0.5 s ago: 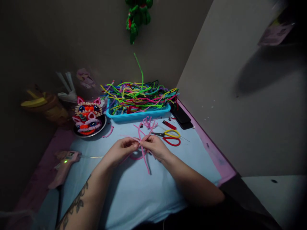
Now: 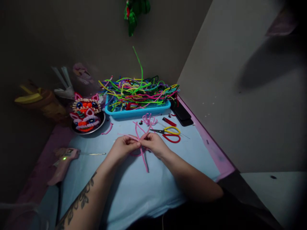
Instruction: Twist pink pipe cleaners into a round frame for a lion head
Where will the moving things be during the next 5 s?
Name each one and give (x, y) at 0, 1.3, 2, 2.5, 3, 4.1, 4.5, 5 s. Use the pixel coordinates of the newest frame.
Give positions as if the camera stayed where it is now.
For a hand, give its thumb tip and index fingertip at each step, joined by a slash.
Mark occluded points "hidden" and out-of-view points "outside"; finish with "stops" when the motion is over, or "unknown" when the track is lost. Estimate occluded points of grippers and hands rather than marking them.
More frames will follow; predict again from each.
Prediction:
bunch of crossed pink pipe cleaners: (141, 142) (137, 149) (143, 141) (144, 140) (148, 135) (138, 141) stops
left hand: (143, 145)/(140, 143) (133, 137)/(131, 140) (127, 137)/(125, 133) (125, 136)/(125, 133) (134, 144)/(130, 149) (141, 144)/(137, 140) (139, 140)/(133, 135) (140, 142)/(135, 140)
right hand: (138, 142)/(141, 142) (134, 149)/(138, 151) (140, 141)/(144, 143) (143, 140)/(146, 141) (147, 131)/(149, 135) (137, 143)/(138, 143) (139, 141)/(137, 142) (144, 132)/(143, 130)

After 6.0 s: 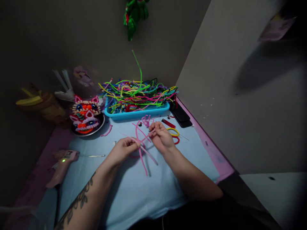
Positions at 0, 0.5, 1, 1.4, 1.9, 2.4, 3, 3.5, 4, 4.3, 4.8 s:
bunch of crossed pink pipe cleaners: (140, 143) (126, 135) (122, 133) (129, 136) (127, 136) (132, 139) (144, 154) (140, 143) (139, 143) (140, 143) (142, 141)
left hand: (143, 144)/(140, 147) (128, 134)/(125, 136) (124, 132)/(117, 130) (130, 135)/(123, 132) (129, 135)/(124, 133) (135, 139)/(131, 136) (146, 158)/(144, 156) (141, 143)/(136, 140) (143, 145)/(136, 143) (143, 145)/(137, 143) (142, 144)/(139, 144)
right hand: (153, 126)/(156, 128) (142, 140)/(142, 138) (139, 144)/(141, 148) (127, 162)/(132, 168) (136, 158)/(137, 161) (136, 159)/(132, 159) (147, 143)/(147, 143) (142, 141)/(144, 139) (138, 145)/(141, 141) (138, 143)/(142, 142) (140, 138)/(142, 141)

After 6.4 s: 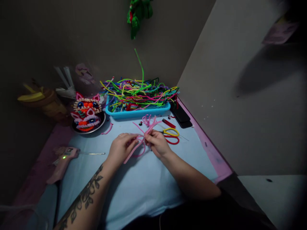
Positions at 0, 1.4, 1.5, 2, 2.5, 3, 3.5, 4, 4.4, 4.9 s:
bunch of crossed pink pipe cleaners: (144, 135) (152, 129) (152, 129) (145, 136) (140, 141) (139, 139) (134, 138) (126, 134) (128, 134) (141, 148)
left hand: (137, 140)/(139, 139) (154, 150)/(149, 151) (154, 150)/(149, 151) (137, 139)/(138, 133) (142, 143)/(139, 143) (141, 139)/(138, 140) (136, 138)/(134, 140) (127, 132)/(125, 135) (129, 134)/(128, 136) (142, 150)/(140, 151)
right hand: (144, 134)/(146, 137) (152, 126)/(153, 130) (153, 125)/(154, 129) (143, 137)/(146, 132) (139, 144)/(141, 136) (140, 141)/(144, 135) (144, 140)/(145, 137) (141, 143)/(141, 145) (130, 158)/(133, 161) (146, 134)/(145, 132)

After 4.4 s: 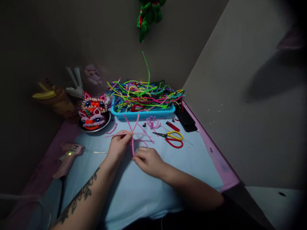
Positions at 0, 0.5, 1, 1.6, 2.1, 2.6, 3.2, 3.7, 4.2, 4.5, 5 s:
bunch of crossed pink pipe cleaners: (132, 134) (145, 150) (142, 141) (135, 136) (140, 149) (145, 155) (128, 132) (125, 130) (142, 143) stops
left hand: (133, 135)/(132, 137) (145, 151)/(143, 153) (142, 143)/(140, 145) (134, 136)/(132, 138) (140, 150)/(137, 153) (146, 156)/(142, 158) (128, 131)/(127, 133) (125, 130)/(124, 133) (141, 144)/(139, 147) stops
right hand: (133, 159)/(136, 162) (150, 135)/(150, 133) (153, 134)/(155, 126) (132, 162)/(137, 167) (150, 137)/(149, 136) (154, 132)/(153, 136) (139, 146)/(140, 149) (135, 149)/(136, 153) (147, 139)/(145, 138) (145, 137)/(146, 137) (154, 130)/(154, 135)

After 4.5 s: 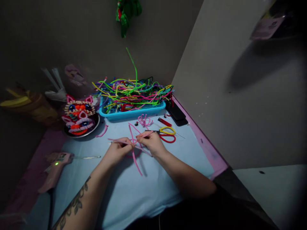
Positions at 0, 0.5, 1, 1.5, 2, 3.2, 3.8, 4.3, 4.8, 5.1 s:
bunch of crossed pink pipe cleaners: (134, 144) (132, 144) (135, 142) (141, 135) (142, 135) (141, 131) (134, 137) (123, 133) stops
left hand: (135, 146)/(133, 149) (133, 146)/(131, 149) (136, 145)/(131, 143) (133, 143)/(131, 149) (123, 134)/(121, 131) (107, 127)/(115, 124) (134, 138)/(133, 138) (123, 133)/(122, 136) unknown
right hand: (137, 137)/(138, 137) (145, 129)/(146, 133) (135, 141)/(137, 142) (139, 134)/(143, 139) (141, 134)/(144, 136) (142, 131)/(143, 133) (134, 142)/(137, 137) (129, 150)/(133, 152) stops

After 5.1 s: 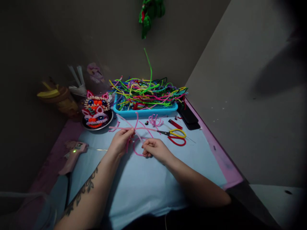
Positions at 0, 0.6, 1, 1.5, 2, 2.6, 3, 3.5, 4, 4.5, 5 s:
bunch of crossed pink pipe cleaners: (135, 129) (134, 130) (132, 129) (140, 134) (138, 131) (141, 132) (148, 135) (144, 135) stops
left hand: (136, 129)/(134, 133) (134, 129)/(133, 131) (133, 128)/(131, 131) (141, 133)/(139, 136) (138, 130)/(136, 133) (142, 133)/(139, 136) (149, 140)/(148, 138) (146, 134)/(143, 135) (147, 134)/(145, 137) (146, 136)/(144, 138) (146, 137)/(145, 139)
right hand: (141, 146)/(143, 148) (141, 151)/(143, 153) (141, 142)/(140, 145) (140, 142)/(142, 147) (138, 145)/(141, 150) (145, 139)/(145, 135) (148, 134)/(150, 136) (144, 138)/(146, 139) (142, 139)/(144, 142) (141, 141)/(143, 142) (142, 142)/(145, 145)

